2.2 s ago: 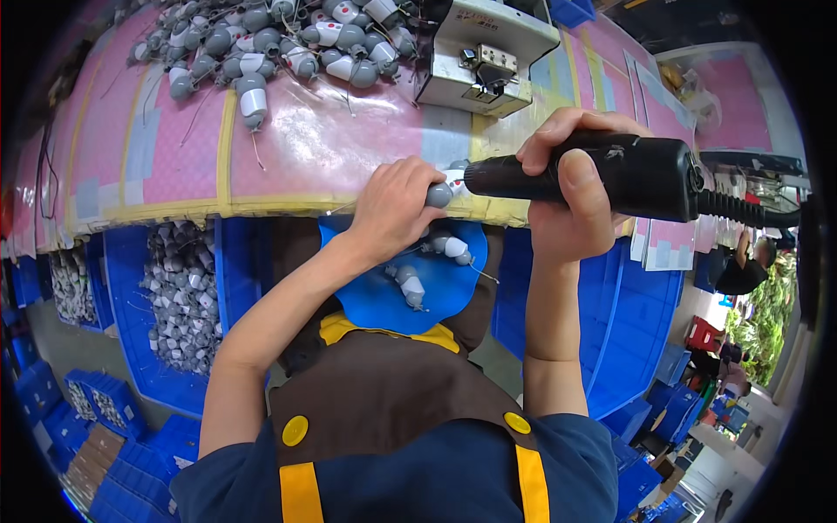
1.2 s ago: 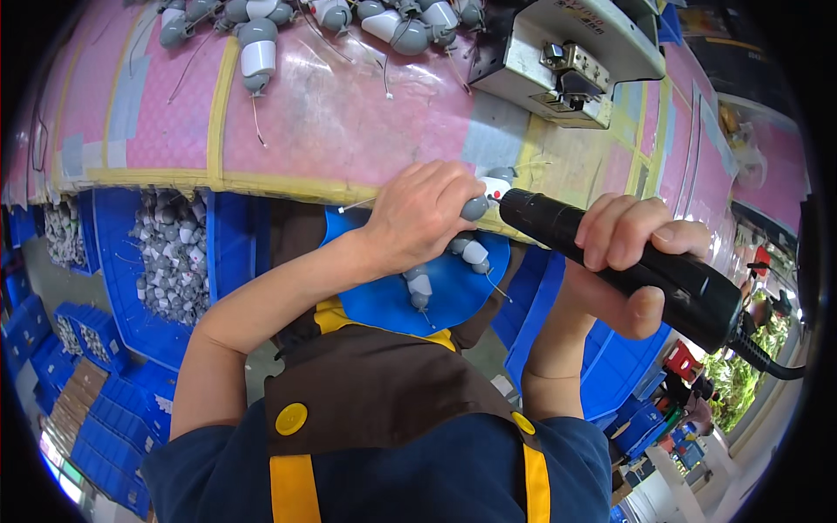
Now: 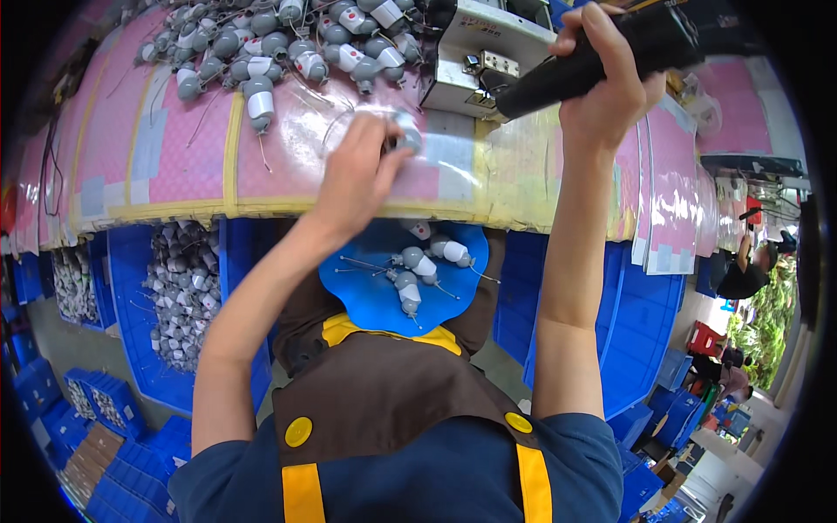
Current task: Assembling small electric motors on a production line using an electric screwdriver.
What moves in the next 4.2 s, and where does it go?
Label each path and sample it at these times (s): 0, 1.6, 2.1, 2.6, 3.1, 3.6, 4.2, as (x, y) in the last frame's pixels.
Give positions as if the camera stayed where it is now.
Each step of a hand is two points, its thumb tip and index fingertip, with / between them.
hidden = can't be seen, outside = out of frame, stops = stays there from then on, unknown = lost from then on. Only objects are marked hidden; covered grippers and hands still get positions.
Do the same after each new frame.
black electric screwdriver: (599, 63) (510, 148) (541, 171) (588, 39) (592, 160) (546, 169) (527, 166)
grey and white wired motor unit: (400, 133) (448, 190) (440, 180) (431, 258) stops
grey and white wired motor unit: (353, 61) (353, 61) (353, 61) (357, 68) (441, 181) (442, 186) (446, 192)
left hand: (404, 152)/(395, 136) (418, 212)/(412, 200) (416, 202)/(410, 190) (388, 91)/(368, 71) (428, 209)/(426, 179) (429, 217)/(432, 186) (427, 222)/(434, 185)
right hand: (599, 16)/(592, 12) (553, 173)/(543, 103) (553, 171)/(571, 122) outside (600, 139)/(605, 94) (517, 160)/(540, 119) (532, 207)/(543, 139)

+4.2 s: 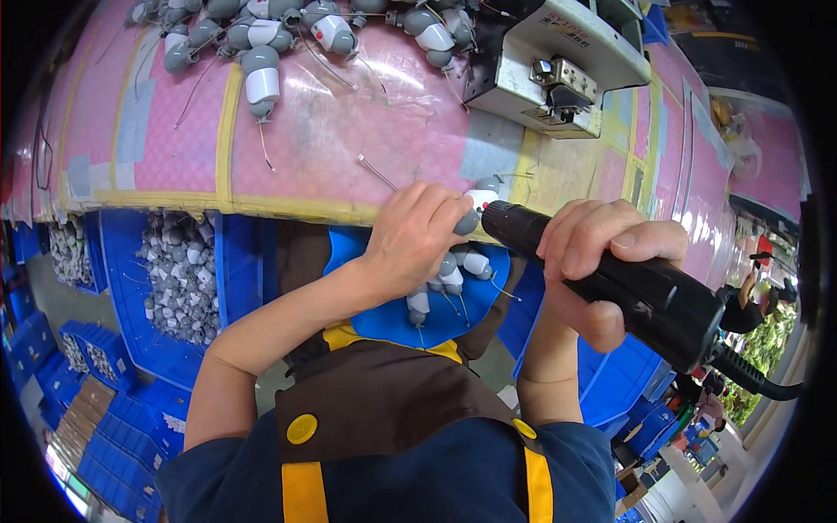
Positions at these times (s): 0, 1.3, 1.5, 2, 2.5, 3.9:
black electric screwdriver: (604, 275) (697, 252) (666, 285) (622, 264) (610, 255) (687, 235)
grey and white wired motor unit: (479, 205) (458, 306) (458, 306) (458, 306) (458, 306) hidden
left hand: (452, 237)/(468, 203) (440, 217)/(462, 176) (440, 213)/(461, 185) (442, 214)/(462, 192) (441, 212)/(459, 197) (471, 202)/(471, 175)
right hand: (594, 331)/(633, 244) (717, 219)/(723, 175) (664, 264)/(700, 203) (588, 247)/(631, 194) (620, 318)/(653, 228) (689, 202)/(705, 160)

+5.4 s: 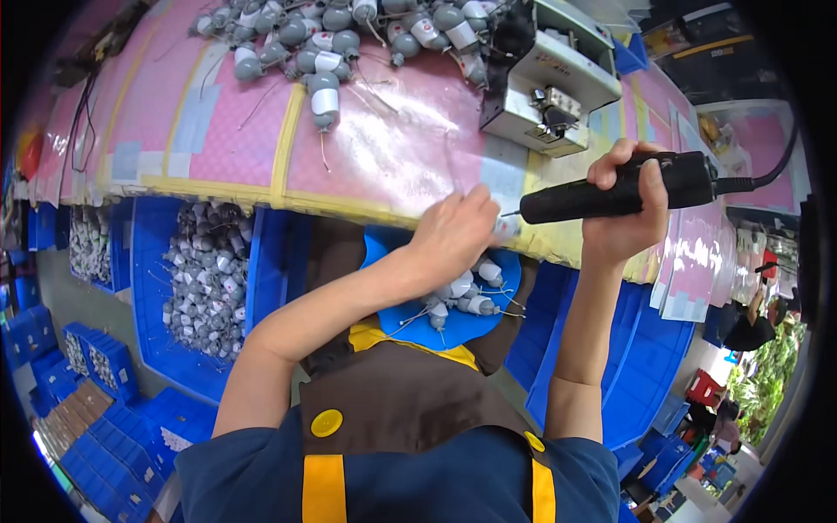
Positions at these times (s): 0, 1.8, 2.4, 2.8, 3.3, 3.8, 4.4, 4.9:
black electric screwdriver: (617, 191) (593, 186) (577, 186) (584, 225) (674, 101) (663, 178) (589, 188) (576, 189)
grey and white wired motor unit: hidden hidden hidden hidden (423, 8) (470, 185) (473, 200) (478, 199)
left hand: (490, 238)/(488, 215) (473, 217)/(480, 186) (474, 222)/(481, 189) (473, 223)/(478, 192) (428, 26)/(456, 10) (445, 205)/(457, 175) (459, 219)/(467, 189) (463, 222)/(470, 195)
right hand: (654, 170)/(643, 140) (560, 169)/(588, 138) (574, 205)/(598, 150) (563, 226)/(589, 175) (681, 60)/(678, 54) (657, 147)/(664, 121) (562, 175)/(582, 138) (578, 227)/(601, 162)

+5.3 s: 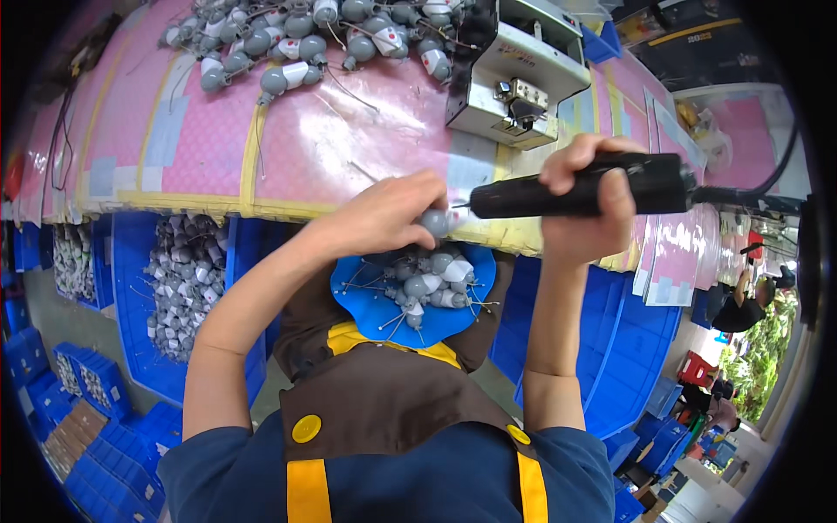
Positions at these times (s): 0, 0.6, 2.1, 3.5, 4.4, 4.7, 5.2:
black electric screwdriver: (582, 190) (626, 87) (564, 198) (619, 203) (633, 224) (601, 210) (579, 194)
grey and white wired motor unit: (433, 59) (427, 112) (467, 192) hidden hidden hidden hidden
left hand: (438, 223)/(436, 194) (409, 115)/(421, 103) (448, 228)/(452, 201) (421, 207)/(434, 184) (448, 204)/(439, 195) (446, 208)/(435, 201) (447, 212)/(437, 204)
right hand: (623, 184)/(612, 138) (624, 45)/(624, 37) (549, 244)/(587, 173) (618, 174)/(640, 142) (657, 215)/(669, 168) (599, 192)/(618, 149) (581, 190)/(594, 143)

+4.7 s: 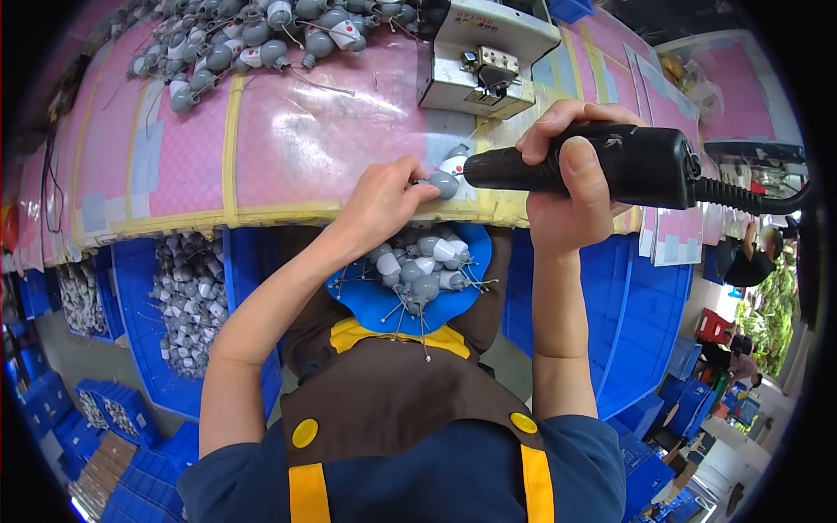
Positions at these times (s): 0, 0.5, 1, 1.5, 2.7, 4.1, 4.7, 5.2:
black electric screwdriver: (585, 166) (559, 152) (544, 152) (592, 198) (637, 154) (557, 160) (553, 172) (640, 72)
grey and white wired motor unit: hidden hidden hidden hidden (357, 40) (450, 182) (451, 179) hidden
left hand: (432, 188)/(420, 183) (433, 193)/(422, 186) (432, 198)/(419, 190) (439, 207)/(426, 192) (355, 49)/(360, 33) (443, 201)/(449, 167) (442, 202)/(451, 168) (344, 54)/(322, 32)
right hand: (579, 146)/(594, 99) (559, 147)/(567, 97) (572, 183)/(579, 112) (638, 200)/(631, 148) (651, 126)/(653, 102) (510, 148)/(541, 112) (522, 176)/(548, 124) (645, 26)/(634, 7)

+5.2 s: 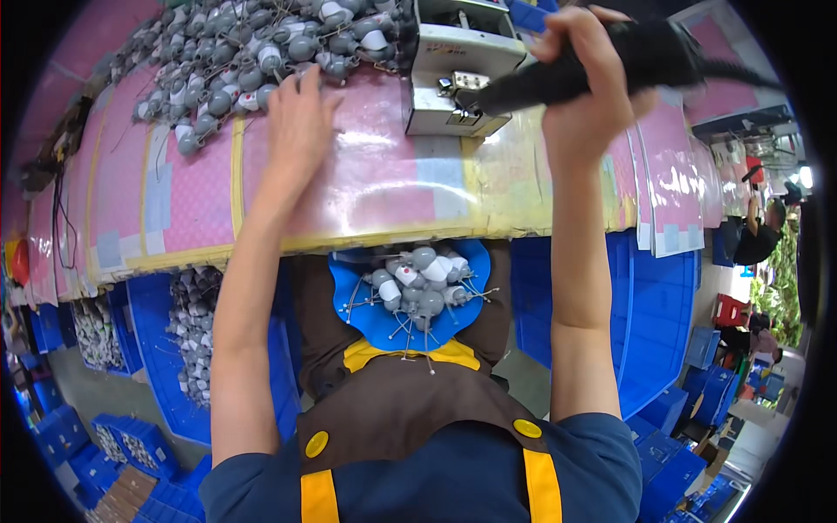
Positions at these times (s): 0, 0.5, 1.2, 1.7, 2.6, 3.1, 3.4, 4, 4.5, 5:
black electric screwdriver: (588, 72) (572, 116) (517, 138) (501, 139) (572, 50) (557, 129) (527, 135) (516, 144) (575, 129) (528, 60)
grey and white wired motor unit: (296, 89) (418, 179) (437, 196) (439, 198) hidden hidden hidden hidden hidden hidden
grey and white wired motor unit: hidden (346, 154) (346, 154) (346, 154) (378, 167) (445, 184) (441, 190) (441, 191) (440, 262) hidden
grey and white wired motor unit: hidden hidden hidden hidden (324, 80) (324, 80) (324, 80) (324, 80) (324, 80) (346, 112)
left hand: (336, 92)/(314, 74) (408, 199)/(406, 170) (429, 223)/(434, 191) (427, 227)/(432, 193) (368, 177)/(375, 151) (441, 201)/(437, 177) (441, 204)/(438, 179) (439, 209)/(440, 181) (445, 240)/(439, 217) (361, 124)/(356, 108)
right hand: (585, 27)/(575, 11) (545, 85)/(548, 63) (477, 135)/(494, 100) (489, 143)/(496, 98) outside (543, 113)/(541, 80) (488, 120)/(499, 92) (501, 151)/(502, 102) (581, 98)/(581, 74) outside/(528, 2)

